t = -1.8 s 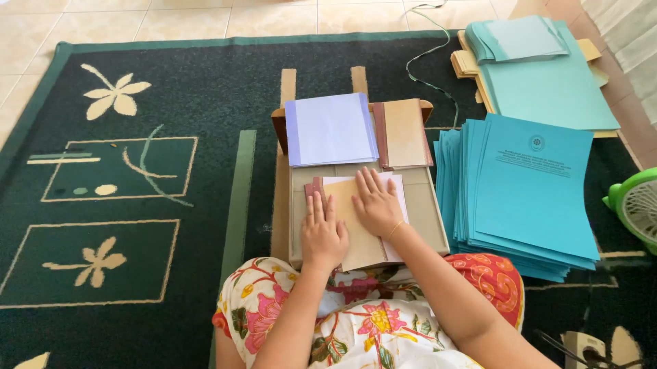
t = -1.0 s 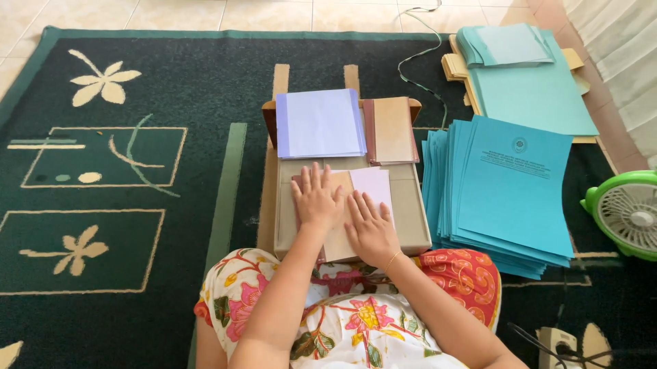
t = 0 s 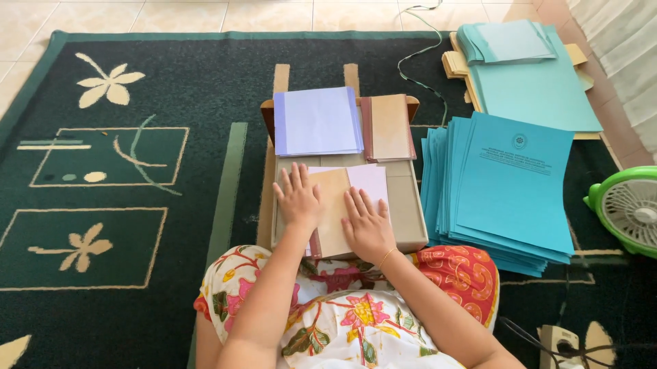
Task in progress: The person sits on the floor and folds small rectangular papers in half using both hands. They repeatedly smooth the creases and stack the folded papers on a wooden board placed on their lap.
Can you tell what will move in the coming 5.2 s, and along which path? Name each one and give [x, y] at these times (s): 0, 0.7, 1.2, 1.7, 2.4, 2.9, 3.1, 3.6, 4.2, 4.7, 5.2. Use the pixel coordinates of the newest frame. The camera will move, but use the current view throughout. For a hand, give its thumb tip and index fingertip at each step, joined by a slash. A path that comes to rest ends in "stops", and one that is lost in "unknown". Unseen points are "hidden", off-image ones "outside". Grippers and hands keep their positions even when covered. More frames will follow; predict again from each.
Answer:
pink and tan paper with maroon edge: [331, 212] [333, 211] [330, 210] [329, 211] [373, 195] [384, 124] stops
pink and tan paper with maroon edge: [370, 183] [370, 183] [370, 183] [370, 183] [370, 183] [370, 183] [370, 183] [370, 183] [338, 204] [332, 205] [330, 206]
left hand: [317, 189]/[303, 167] [330, 195]/[325, 170] [338, 223]/[327, 196] [319, 214]/[304, 189] [322, 218]/[302, 190] [325, 219]/[303, 190] [323, 218]/[302, 190] [323, 219]/[302, 192] [321, 218]/[300, 192] [322, 227]/[306, 193] [321, 223]/[308, 194]
right hand: [343, 221]/[345, 195] [344, 219]/[346, 194] [343, 218]/[345, 194] [342, 219]/[345, 193] [380, 213]/[404, 180] [384, 145]/[405, 122] [382, 145]/[400, 127] [355, 126]/[360, 124] [345, 178]/[355, 159] [332, 224]/[327, 198] [347, 225]/[351, 198]

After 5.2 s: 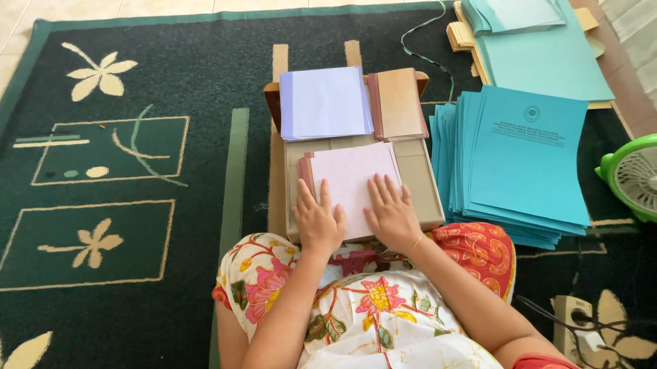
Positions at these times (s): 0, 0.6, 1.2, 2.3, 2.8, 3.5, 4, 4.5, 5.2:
pink and tan paper with maroon edge: [353, 192] [354, 194] [354, 193] [365, 192] [364, 191] [365, 192] stops
left hand: [339, 209]/[323, 181] [340, 206]/[322, 180] [339, 207]/[319, 180] [379, 195]/[371, 170] [367, 206]/[349, 178] [374, 210]/[367, 182] [338, 193]/[318, 169] [347, 176]/[338, 151] [347, 205]/[327, 176]
right hand: [365, 210]/[367, 182] [369, 183]/[375, 159] [358, 175]/[359, 153] [387, 206]/[378, 184] [386, 206]/[377, 185] [387, 205]/[378, 184] [387, 205]/[379, 184] [387, 206]/[379, 185] [387, 206]/[394, 177]

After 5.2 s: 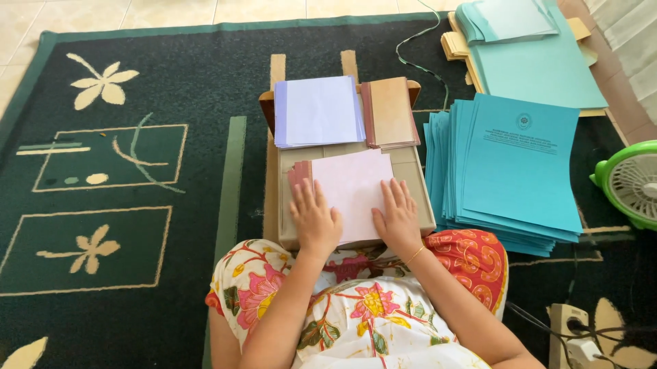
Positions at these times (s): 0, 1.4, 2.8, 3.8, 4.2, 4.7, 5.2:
pink and tan paper with maroon edge: [351, 198] [329, 202] [331, 202] stops
left hand: [334, 211]/[315, 182] [327, 214]/[323, 189] [326, 218]/[320, 188] [328, 218]/[320, 190] [352, 185]/[337, 164] [364, 224]/[334, 190] [341, 186]/[311, 162]
right hand: [375, 212]/[381, 183] [332, 210]/[327, 185] [330, 213]/[330, 188] [339, 196]/[343, 171] stops

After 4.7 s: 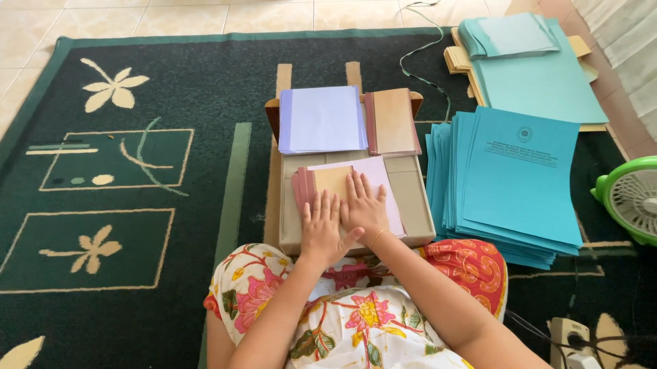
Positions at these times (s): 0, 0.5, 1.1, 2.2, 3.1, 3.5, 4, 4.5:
pink and tan paper with maroon edge: [336, 209] [338, 210] [338, 210] [336, 211] [385, 176] [391, 113] [391, 118] [391, 118]
pink and tan paper with maroon edge: [377, 179] [377, 179] [377, 179] [377, 179] [377, 179] [377, 179] [377, 179] [343, 198]
left hand: [365, 231]/[337, 197] [344, 193]/[315, 169] [361, 208]/[344, 178] [333, 192]/[302, 173] [331, 213]/[308, 185] [331, 214]/[306, 185] [325, 211]/[306, 185] [324, 213]/[302, 187]
right hand: [341, 202]/[346, 177] [343, 202]/[348, 178] [343, 202]/[347, 177] [343, 204]/[347, 178] [388, 183]/[414, 156] [383, 123]/[410, 100] [379, 132]/[392, 118] [324, 202]/[321, 177]

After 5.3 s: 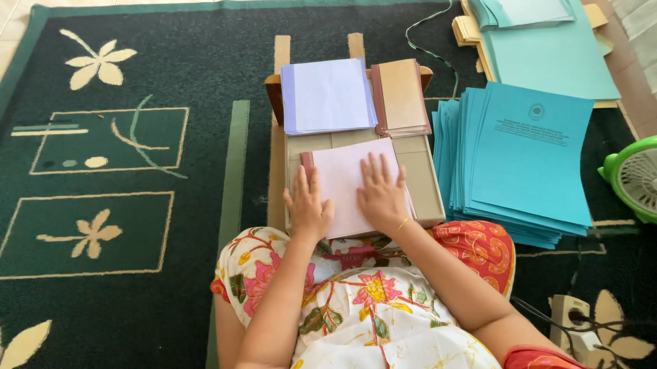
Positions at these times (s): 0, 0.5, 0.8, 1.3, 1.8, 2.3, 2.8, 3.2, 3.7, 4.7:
pink and tan paper with maroon edge: [356, 188] [351, 190] [350, 194] [360, 198] [362, 198] [368, 198] [372, 198] [377, 194] [382, 192] [375, 194]
left hand: [330, 203]/[316, 169] [334, 194]/[315, 168] [332, 194]/[315, 169] [333, 195]/[316, 170] [368, 183]/[356, 158] [378, 219]/[361, 189] [329, 177]/[312, 154] [379, 201]/[376, 172] [324, 191]/[308, 168] [336, 195]/[310, 170]
right hand: [359, 190]/[361, 162] [369, 173]/[381, 149] [343, 211]/[342, 185] [378, 189]/[382, 162] [382, 188]/[384, 162] [383, 186]/[385, 161] [383, 186]/[385, 162] [384, 186]/[386, 161] [383, 186]/[385, 162] [381, 188]/[397, 158]

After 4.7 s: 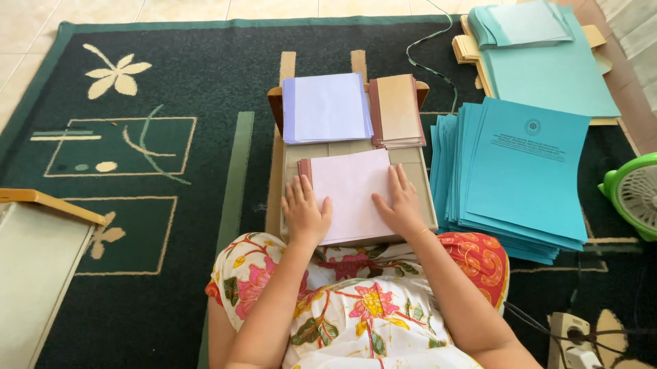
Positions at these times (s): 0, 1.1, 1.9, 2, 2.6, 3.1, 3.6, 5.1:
pink and tan paper with maroon edge: [351, 196] [338, 199] stops
left hand: [328, 202]/[303, 177] [329, 204]/[311, 177] [324, 202]/[309, 177] [325, 204]/[309, 178] [324, 203]/[309, 177] [332, 198]/[321, 170] [327, 191]/[306, 170] [319, 179]/[309, 155]
right hand: [372, 196]/[389, 168] [333, 208]/[336, 184] [327, 203]/[328, 177] [331, 183]/[333, 161] [331, 213]/[334, 185] [349, 193]/[357, 170] stops

